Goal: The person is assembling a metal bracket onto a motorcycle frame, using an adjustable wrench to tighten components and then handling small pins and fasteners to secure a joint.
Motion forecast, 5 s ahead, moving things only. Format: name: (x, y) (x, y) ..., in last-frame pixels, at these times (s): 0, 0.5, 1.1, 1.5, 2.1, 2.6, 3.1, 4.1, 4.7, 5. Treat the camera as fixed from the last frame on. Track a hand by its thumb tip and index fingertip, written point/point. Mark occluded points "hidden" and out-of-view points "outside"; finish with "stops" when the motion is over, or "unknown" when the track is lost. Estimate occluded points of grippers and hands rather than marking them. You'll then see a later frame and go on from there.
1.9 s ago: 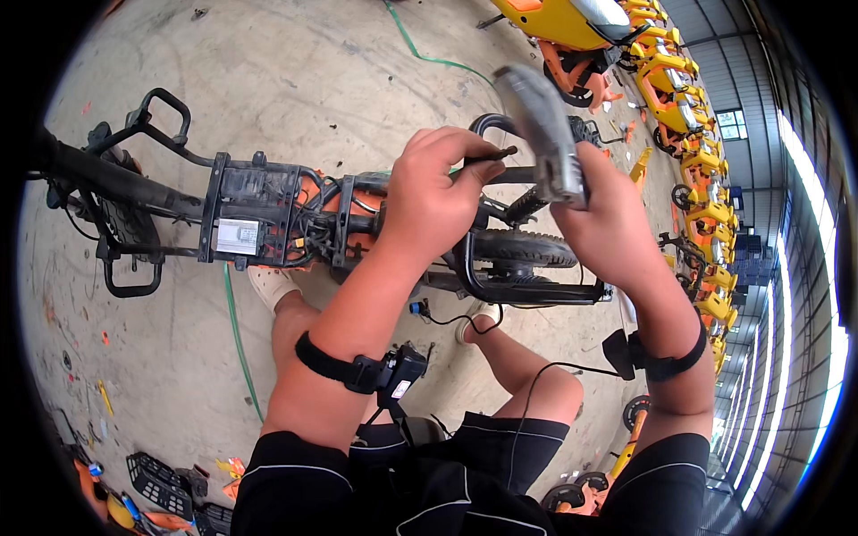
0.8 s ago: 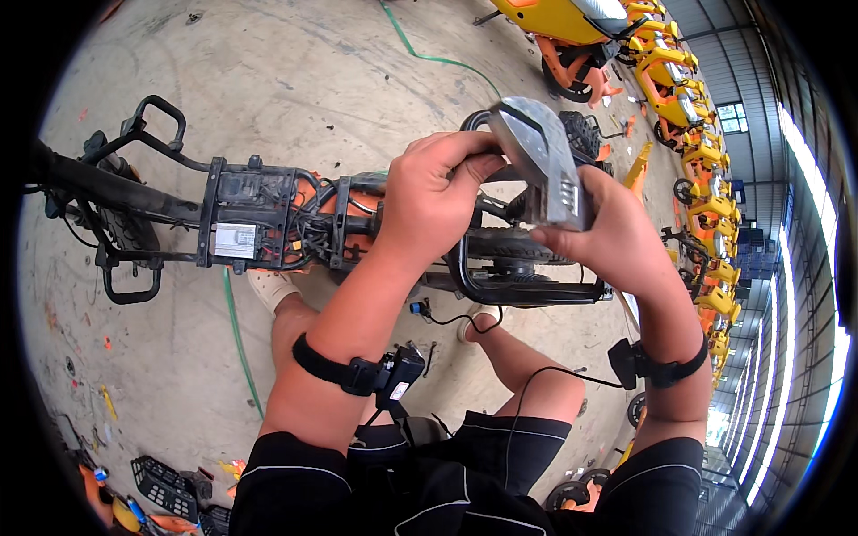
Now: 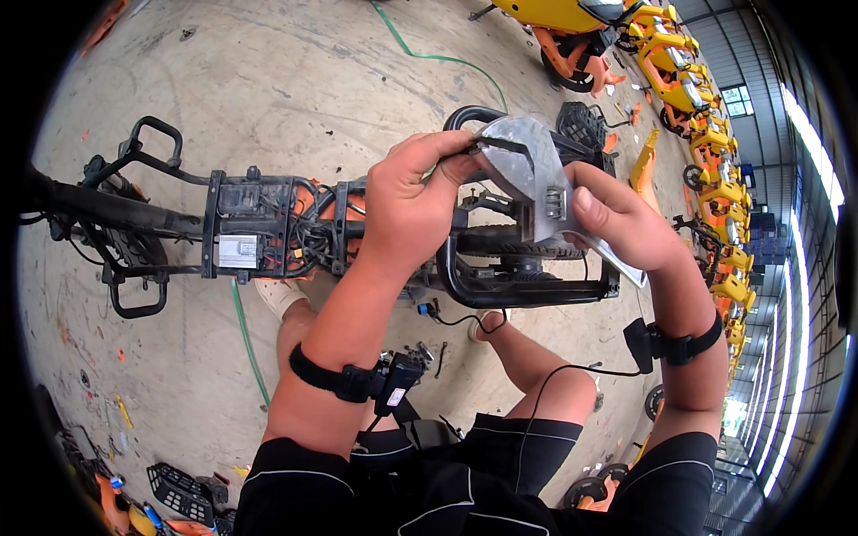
large silver adjustable wrench: (550, 201) (541, 199) (538, 202) (534, 202) (532, 209) (528, 221) (527, 231) (510, 248) (536, 240) (525, 289)
small dark metal hex pin: (471, 143) (467, 142) (464, 139) (459, 138) (458, 139) (455, 138) (459, 143) (466, 153) (481, 149) (475, 193)
left hand: (471, 160)/(472, 140) (471, 159)/(469, 141) (469, 159)/(468, 142) (468, 162)/(466, 143) (462, 166)/(459, 145) (461, 159)/(459, 142) (465, 155)/(471, 139) (476, 167)/(468, 123) (477, 174)/(472, 136) (474, 210)/(476, 188)
right hand: (566, 194)/(550, 201) (547, 183)/(544, 209) (547, 178)/(542, 210) (538, 180)/(541, 216) (533, 197)/(527, 231) (534, 198)/(525, 237) (533, 200)/(529, 244) (527, 209)/(512, 253) (559, 211)/(532, 252) (545, 271)/(509, 296)

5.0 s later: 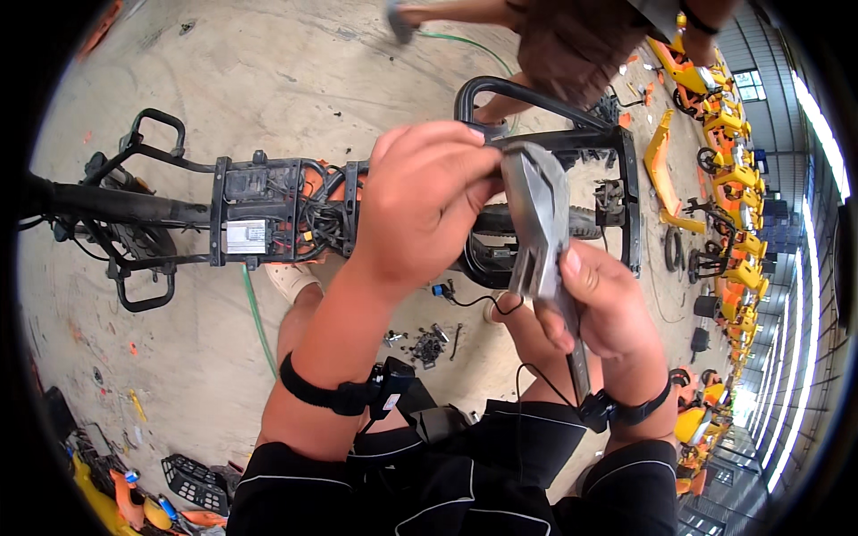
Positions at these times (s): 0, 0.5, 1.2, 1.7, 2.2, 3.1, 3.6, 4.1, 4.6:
large silver adjustable wrench: (547, 268) (498, 321) (625, 159) (593, 146) (632, 208) stops
small dark metal hex pin: (491, 166) (479, 249) (395, 175) (403, 175) (415, 168) (480, 123) (463, 128) (479, 123) (476, 123)
left hand: (490, 184)/(492, 160) (456, 248)/(474, 239) (396, 188)/(387, 172) (408, 190)/(399, 171) (419, 182)/(410, 160) (435, 163)/(437, 151) (432, 154)/(435, 142) (427, 152)/(432, 138) (445, 139)/(438, 103)
right hand: (567, 249)/(529, 276) (518, 327)/(478, 326) (604, 178)/(629, 161) (592, 167)/(607, 133) (569, 164)/(584, 124) (478, 111)/(498, 105) (461, 123)/(478, 107) (486, 118)/(487, 108) (479, 106)/(482, 101)

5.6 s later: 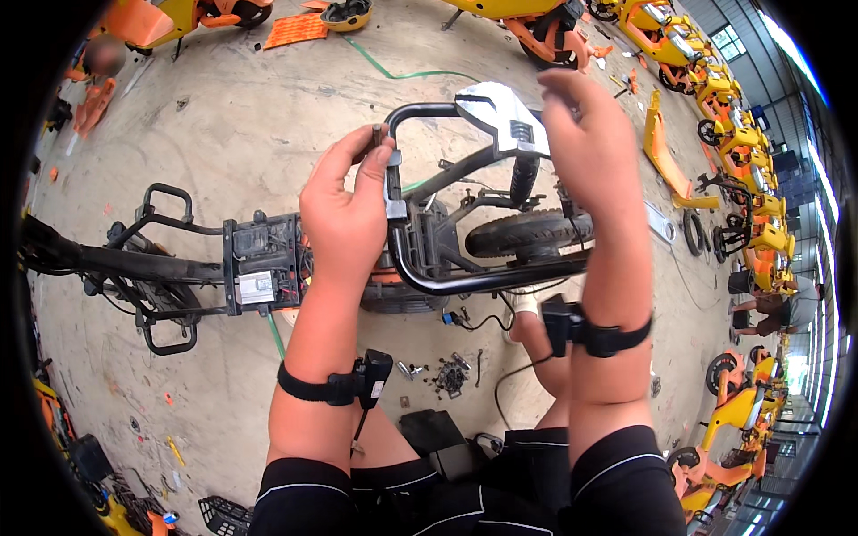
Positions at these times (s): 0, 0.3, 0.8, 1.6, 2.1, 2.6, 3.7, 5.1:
large silver adjustable wrench: (528, 134) (523, 135) (498, 179) (460, 235) (459, 220) (456, 209) (431, 189) (469, 167)
right hand: (541, 99)/(546, 89) (540, 158)/(552, 132) (501, 224)/(518, 201) (470, 217)/(480, 244) (472, 203)/(482, 232) (465, 187)/(482, 220) (434, 165)/(471, 211) (490, 184)/(495, 156)

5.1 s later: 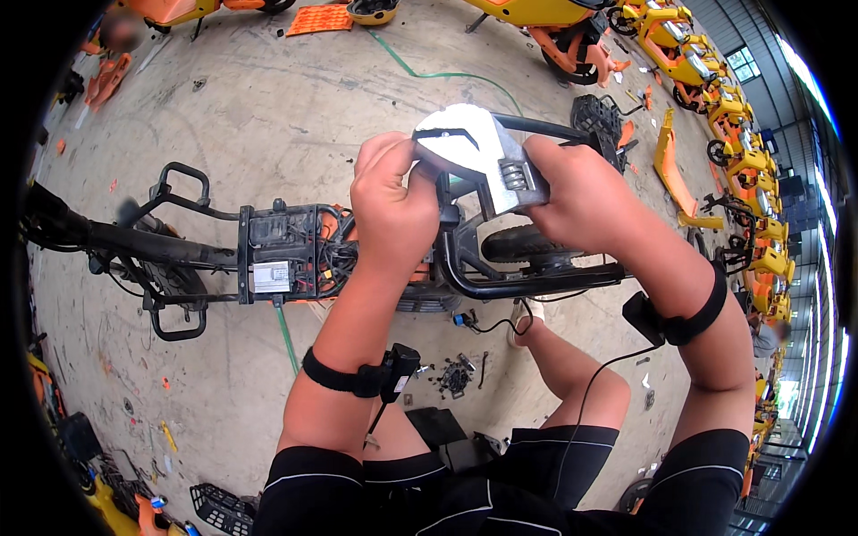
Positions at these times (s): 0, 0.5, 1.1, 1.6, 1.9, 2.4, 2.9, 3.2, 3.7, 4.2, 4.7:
large silver adjustable wrench: (520, 180) (508, 110) (477, 74) (591, 116) (564, 155) (598, 199) stops
small dark metal hex pin: hidden (454, 162) (452, 167) (438, 142) (431, 142) (436, 143) (437, 138) (438, 135) (440, 129) (431, 125) (442, 126)
left hand: (431, 157)/(433, 146) (447, 163)/(435, 151) (445, 166)/(435, 154) (439, 160)/(431, 144) (442, 156)/(433, 143) (438, 158)/(427, 143) (449, 165)/(440, 143) (445, 172)/(443, 147) (428, 144)/(439, 143) (422, 143)/(424, 127) (431, 149)/(435, 135)
right hand: (531, 196)/(538, 170) (515, 100)/(492, 85) (479, 54)/(463, 35) (596, 141)/(611, 126) (562, 182)/(590, 175) (499, 167)/(523, 129) (432, 145)/(444, 135) (436, 148)/(436, 137) (424, 151)/(436, 131) (433, 142)/(432, 126) (422, 152)/(432, 124)

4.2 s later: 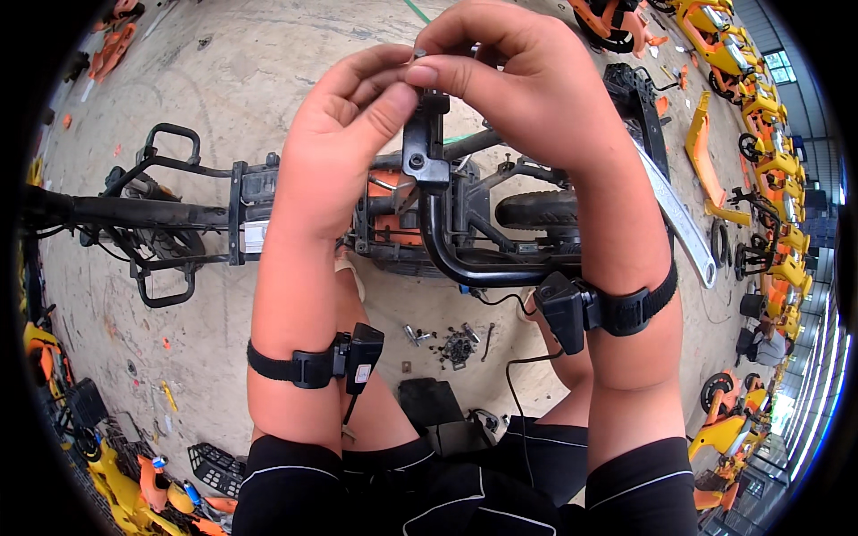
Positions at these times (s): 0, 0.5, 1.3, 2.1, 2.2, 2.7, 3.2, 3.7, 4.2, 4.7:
left hand: (404, 77)/(412, 60) (418, 85)/(429, 71) (412, 85)/(428, 70) (401, 77)/(434, 73) (404, 78)/(433, 73) (405, 80)/(428, 68) (394, 81)/(420, 65) (407, 78)/(427, 64) (404, 77)/(424, 63) (396, 81)/(417, 63)
right hand: (418, 74)/(419, 56) (401, 88)/(421, 55) (408, 79)/(411, 56) (401, 72)/(398, 54) (410, 72)/(403, 58) (409, 58)/(404, 53) (398, 61)/(391, 49) (422, 69)/(415, 60) (416, 59)/(402, 52) (396, 65)/(408, 61)

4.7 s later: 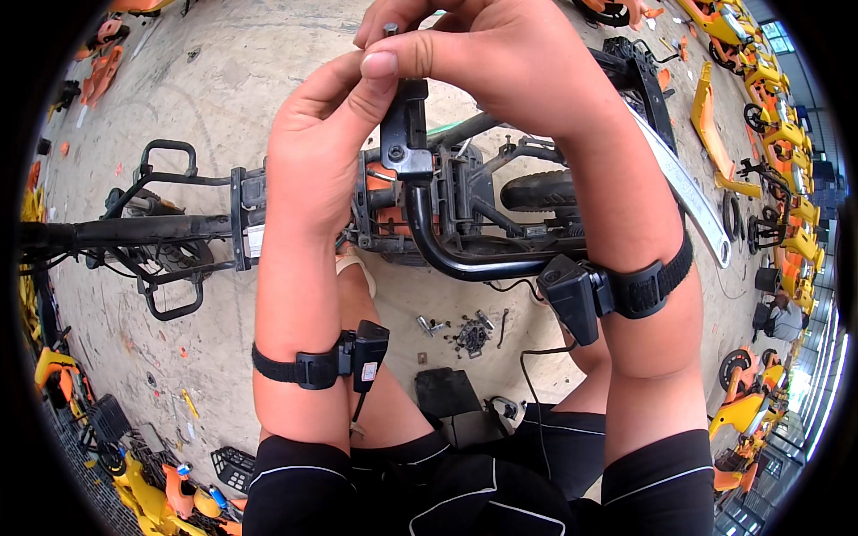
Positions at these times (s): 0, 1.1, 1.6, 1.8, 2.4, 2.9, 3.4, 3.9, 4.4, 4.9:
left hand: (369, 72)/(392, 51) (232, 89)/(260, 71) (275, 81)/(296, 74) (273, 81)/(298, 72) (342, 89)/(322, 55) (369, 70)/(397, 51) (369, 65)/(385, 49) (379, 66)/(386, 51) (360, 61)/(388, 47) (362, 56)/(389, 40)
right hand: (361, 56)/(378, 49) (366, 71)/(388, 50) (379, 69)/(382, 53) (377, 70)/(380, 54) (382, 60)/(375, 50) (385, 51)/(359, 55) (379, 41)/(374, 34) (379, 51)/(380, 37) (378, 7)/(378, 20) (380, 30)/(376, 19)

